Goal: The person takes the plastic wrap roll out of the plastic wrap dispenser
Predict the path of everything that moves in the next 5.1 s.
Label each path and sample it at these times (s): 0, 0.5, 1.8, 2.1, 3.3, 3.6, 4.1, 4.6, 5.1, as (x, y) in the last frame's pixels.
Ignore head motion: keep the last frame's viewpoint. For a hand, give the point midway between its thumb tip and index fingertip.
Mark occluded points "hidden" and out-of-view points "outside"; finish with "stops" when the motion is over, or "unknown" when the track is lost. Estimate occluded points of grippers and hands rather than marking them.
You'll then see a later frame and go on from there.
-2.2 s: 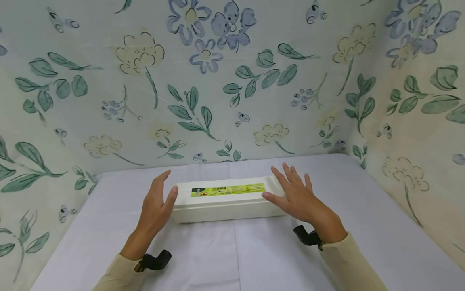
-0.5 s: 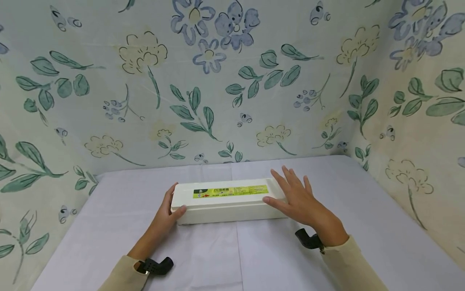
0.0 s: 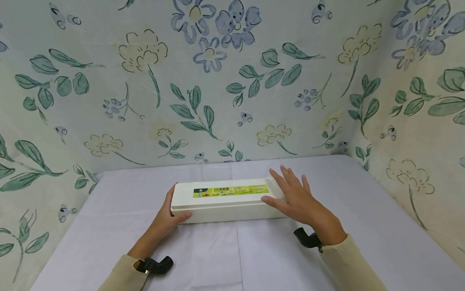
white dispenser lid with yellow-green label: (231, 192) (231, 192) (231, 192) (231, 192) (231, 191) (231, 191) (232, 190) (232, 187) (238, 179)

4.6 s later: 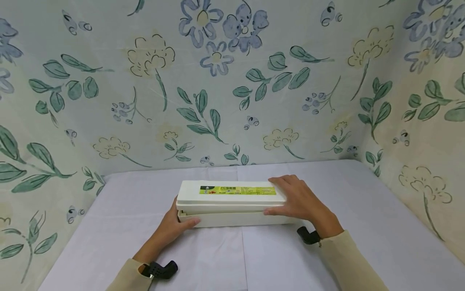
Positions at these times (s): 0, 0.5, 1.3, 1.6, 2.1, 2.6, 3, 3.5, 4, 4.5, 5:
white dispenser lid with yellow-green label: (238, 192) (244, 183) (254, 177) (255, 180) (270, 177) (282, 173) (291, 171) (301, 169) (311, 168) (323, 166) (328, 165)
right hand: (270, 196) (278, 191) (286, 189) (289, 189) (302, 187) (315, 184) (324, 182) (333, 180) (344, 179) (354, 180) (360, 179)

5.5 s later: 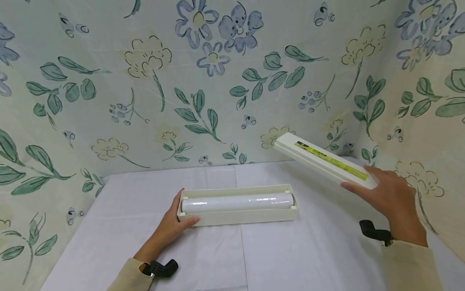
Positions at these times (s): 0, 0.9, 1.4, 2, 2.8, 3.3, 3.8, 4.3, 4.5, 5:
white dispenser lid with yellow-green label: (329, 162) (339, 163) (343, 166) (350, 168) (353, 172) (355, 174) stops
right hand: (361, 175) (369, 176) (373, 178) (381, 183) (384, 186) (386, 187) stops

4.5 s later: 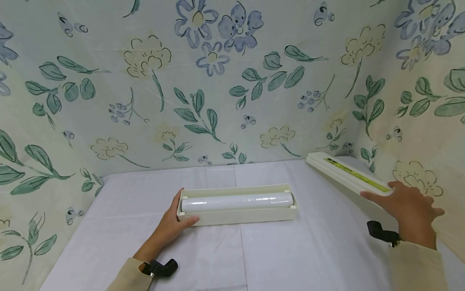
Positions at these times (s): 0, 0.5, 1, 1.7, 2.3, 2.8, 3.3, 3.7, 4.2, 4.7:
white dispenser lid with yellow-green label: (355, 175) (355, 176) (355, 179) (357, 183) (357, 186) stops
right hand: (384, 188) (383, 190) (383, 194) (383, 199) (382, 204) (382, 206) stops

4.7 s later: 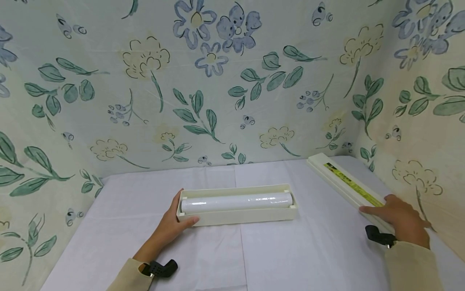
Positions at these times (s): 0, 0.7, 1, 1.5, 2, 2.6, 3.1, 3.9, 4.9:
right hand: (380, 207) (379, 205) (378, 203) (373, 199) (369, 198) (365, 194) (360, 190) (353, 189) (335, 180)

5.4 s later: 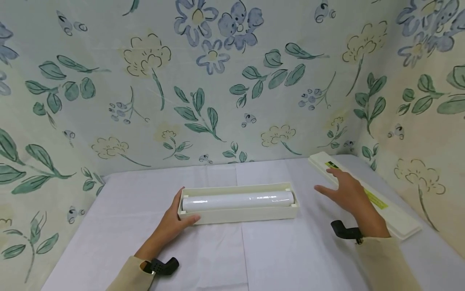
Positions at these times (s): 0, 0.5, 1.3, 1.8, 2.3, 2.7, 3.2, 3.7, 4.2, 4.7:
right hand: (326, 180) (316, 179) (304, 182) (296, 185) (291, 188) (286, 191) (283, 194) (278, 194) (273, 197) (271, 198)

